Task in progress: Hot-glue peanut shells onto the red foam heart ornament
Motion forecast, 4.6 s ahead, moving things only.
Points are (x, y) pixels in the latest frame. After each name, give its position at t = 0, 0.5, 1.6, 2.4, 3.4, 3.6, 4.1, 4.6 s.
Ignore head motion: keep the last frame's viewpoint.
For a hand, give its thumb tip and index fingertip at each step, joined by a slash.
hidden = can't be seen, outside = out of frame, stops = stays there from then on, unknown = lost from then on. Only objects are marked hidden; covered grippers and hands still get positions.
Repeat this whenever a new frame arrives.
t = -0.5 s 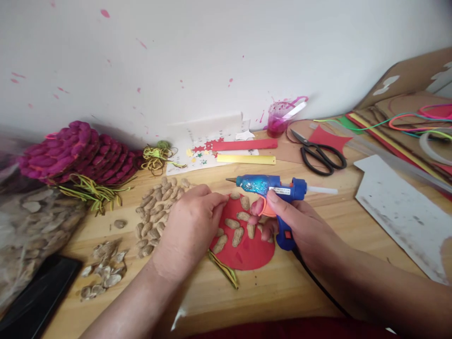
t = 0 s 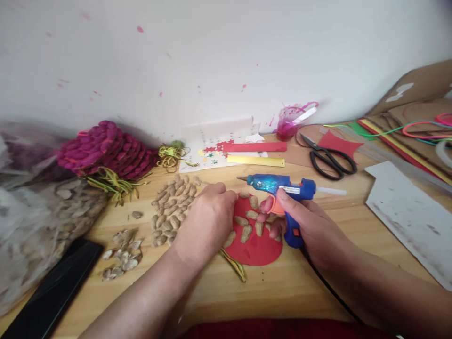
blue hot glue gun: (282, 186) (282, 185) (292, 173) (296, 176) (299, 168) (297, 168) (301, 165) (303, 166)
left hand: (232, 199)/(234, 208) (231, 199)/(233, 210) (230, 198)/(233, 208) (227, 245)/(220, 243) (222, 232)/(225, 204) (215, 225)/(225, 195) (209, 187)/(223, 190) (210, 190)/(223, 191)
right hand: (275, 188)/(267, 209) (272, 188)/(268, 207) (287, 172)/(278, 190) (289, 177)/(278, 193) (293, 167)/(282, 182) (292, 168)/(282, 182) (293, 164)/(284, 179) (293, 165)/(285, 179)

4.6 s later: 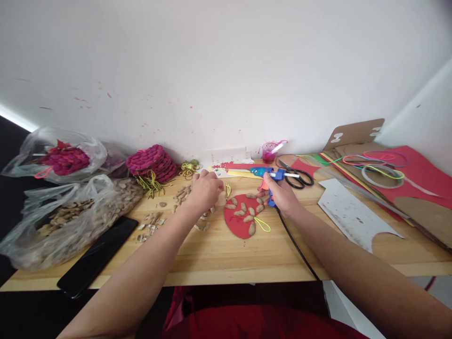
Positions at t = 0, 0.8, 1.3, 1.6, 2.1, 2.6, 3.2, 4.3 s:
left hand: (214, 189)/(222, 192) (224, 190)/(232, 185) (224, 188)/(233, 186) (214, 175)/(215, 177) (201, 189)/(197, 195) (195, 189)/(196, 193) (202, 203)/(206, 204) (196, 183)/(188, 192)

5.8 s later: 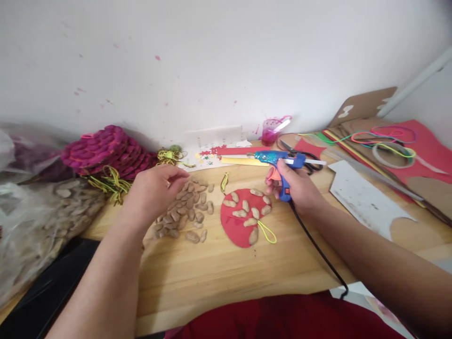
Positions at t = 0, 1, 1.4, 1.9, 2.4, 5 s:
left hand: (187, 178)/(188, 178) (185, 187)/(193, 188) (190, 194)/(191, 196) (193, 197)/(193, 198) (213, 195)/(214, 194) unknown

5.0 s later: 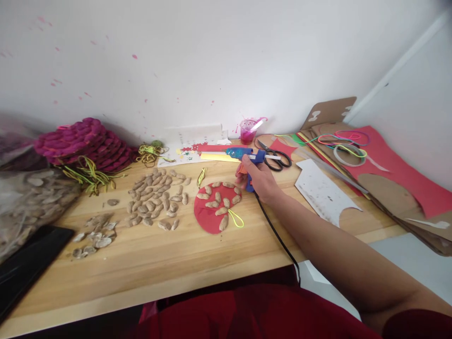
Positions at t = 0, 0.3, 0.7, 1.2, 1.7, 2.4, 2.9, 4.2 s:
peanut shell half: hidden hidden (211, 174) (215, 183) (215, 182) (205, 160) stops
right hand: (243, 153)/(239, 172) (244, 153)/(239, 172) (243, 152)/(239, 172) (240, 153)/(237, 173) (242, 152)/(238, 172) (245, 164)/(236, 182) (244, 166)/(238, 184) (243, 165)/(240, 186)

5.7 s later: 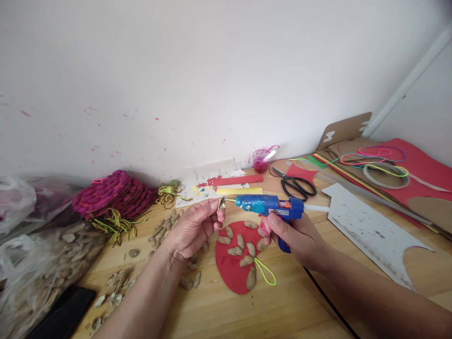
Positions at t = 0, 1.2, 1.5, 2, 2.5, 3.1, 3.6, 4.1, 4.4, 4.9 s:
blue hot glue gun: (270, 205) (267, 214) (266, 216) (265, 216) (266, 215) (264, 217) (266, 196) (263, 198) stops
peanut shell half: (222, 204) (220, 202) (220, 202) (220, 202) (219, 202) (219, 202) (234, 220) hidden hidden hidden
left hand: (221, 202)/(219, 212) (218, 200)/(212, 209) (219, 200)/(215, 207) (219, 200)/(215, 207) (219, 200)/(214, 209) (218, 199)/(213, 210) (236, 227)/(236, 222) (237, 225)/(240, 227) stops
right hand: (266, 212)/(268, 232) (263, 225)/(264, 241) (259, 230)/(259, 243) (259, 228)/(257, 239) (259, 226)/(259, 240) (257, 228)/(263, 245) (262, 195)/(257, 213) (259, 198)/(254, 215) (258, 199)/(255, 218) (258, 200)/(256, 219)

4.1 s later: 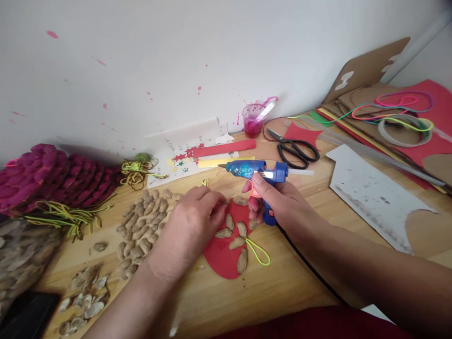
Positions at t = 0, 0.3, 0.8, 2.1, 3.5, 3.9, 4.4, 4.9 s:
blue hot glue gun: (258, 171) (256, 172) (257, 172) (257, 173) (256, 174) (258, 184) (265, 219) (260, 213)
left hand: (224, 205)/(228, 206) (224, 204)/(226, 207) (223, 205)/(227, 205) (207, 219)/(228, 203) (218, 219)/(227, 216) (220, 220)/(227, 220) (219, 221)/(224, 225) (219, 220)/(224, 223)
right hand: (252, 172)/(245, 193) (251, 174)/(247, 196) (250, 174)/(248, 197) (250, 174)/(245, 196) (250, 174)/(247, 196) (254, 191)/(260, 214) (254, 236)/(254, 230) (250, 228)/(249, 221)

